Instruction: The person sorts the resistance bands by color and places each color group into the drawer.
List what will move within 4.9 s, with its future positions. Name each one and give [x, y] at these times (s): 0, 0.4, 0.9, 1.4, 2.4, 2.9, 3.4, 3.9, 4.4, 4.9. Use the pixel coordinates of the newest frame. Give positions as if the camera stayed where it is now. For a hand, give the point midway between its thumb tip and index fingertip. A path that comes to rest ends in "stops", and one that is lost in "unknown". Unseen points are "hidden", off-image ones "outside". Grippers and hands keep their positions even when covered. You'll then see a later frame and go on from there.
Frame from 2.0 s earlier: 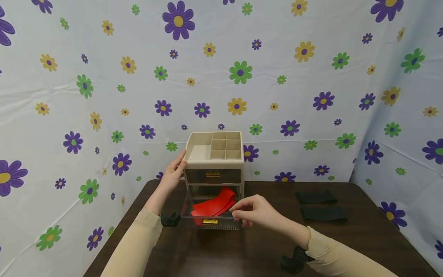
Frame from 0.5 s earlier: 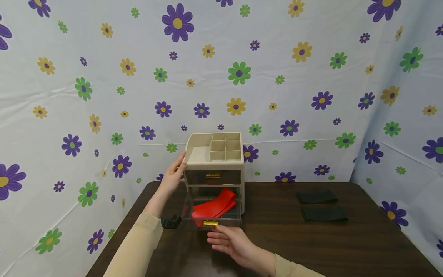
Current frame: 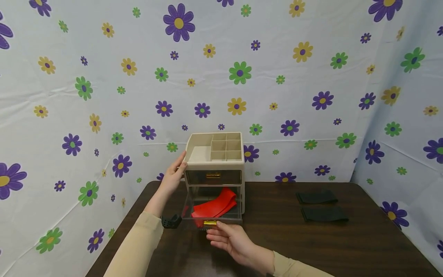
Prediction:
clear middle drawer with gold handle: [211, 213] [212, 211] [213, 206] [214, 198] [215, 193] stops
right hand: [212, 227] [213, 224] [214, 216] [216, 203] [217, 193] [217, 193] [225, 198] [225, 212] [222, 210] [219, 208]

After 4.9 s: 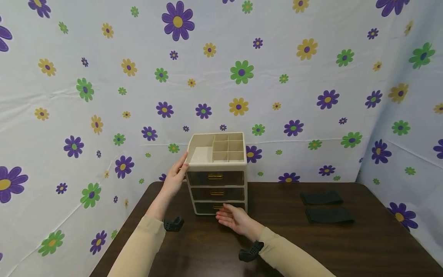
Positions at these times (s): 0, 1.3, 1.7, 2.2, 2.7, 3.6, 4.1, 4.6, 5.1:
clear bottom drawer with gold handle: [218, 208] [217, 220] [216, 225] stops
right hand: [221, 210] [217, 232] [216, 239] [217, 243] [219, 247] [300, 219] [337, 210] [353, 209] [354, 212]

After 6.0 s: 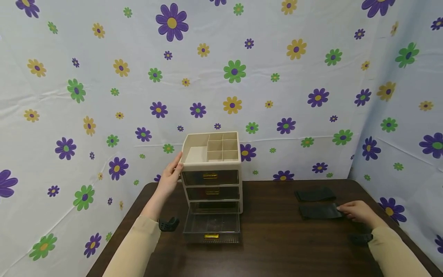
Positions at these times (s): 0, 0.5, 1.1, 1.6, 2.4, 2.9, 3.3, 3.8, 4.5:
black resistance band: [320, 211] [317, 210] [309, 205] [301, 198] [278, 195] [265, 195] [255, 196] [243, 199] [224, 206]
right hand: [342, 211] [336, 204] [321, 195] [309, 187] [288, 180] [273, 180] [262, 180] [247, 184] [228, 190]

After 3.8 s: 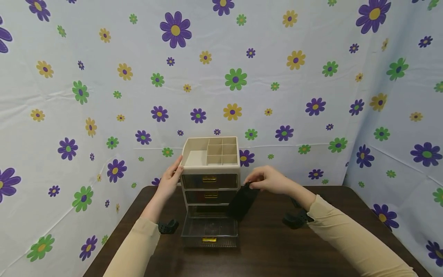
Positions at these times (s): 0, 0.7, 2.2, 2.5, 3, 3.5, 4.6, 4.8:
black resistance band: [243, 202] [224, 208] [207, 221] [209, 223] [211, 225] [211, 224] [215, 224] [215, 224]
right hand: [247, 187] [228, 193] [211, 210] [216, 211] [219, 213] [218, 214] [257, 200] [278, 193]

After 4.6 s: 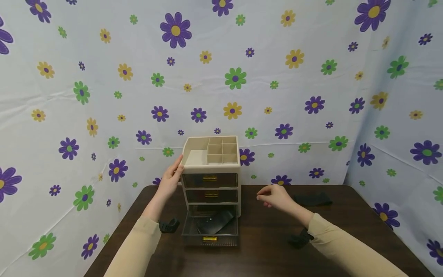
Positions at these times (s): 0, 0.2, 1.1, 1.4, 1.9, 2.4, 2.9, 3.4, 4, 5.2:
black resistance band: [313, 199] [313, 199] [313, 199] [313, 199] [313, 199] [313, 199] [312, 196] [310, 196] [309, 196] [302, 182]
right hand: [257, 198] [278, 192] [324, 182] [330, 188] [335, 194] [334, 197] [331, 197] [328, 194] [326, 193] [311, 168]

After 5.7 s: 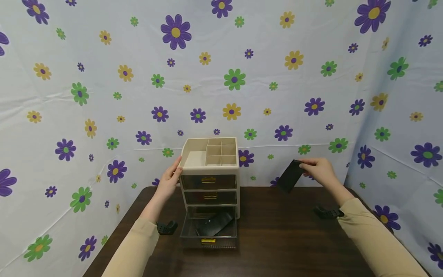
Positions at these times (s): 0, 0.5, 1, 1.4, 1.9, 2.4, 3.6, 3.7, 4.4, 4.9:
black resistance band: [291, 175] [281, 178] [268, 185] [261, 191] [248, 197] [233, 203] [201, 215] [200, 216] [204, 220] [206, 223]
right hand: [301, 163] [291, 163] [277, 170] [267, 175] [254, 181] [236, 187] [203, 200] [202, 202] [209, 207] [216, 213]

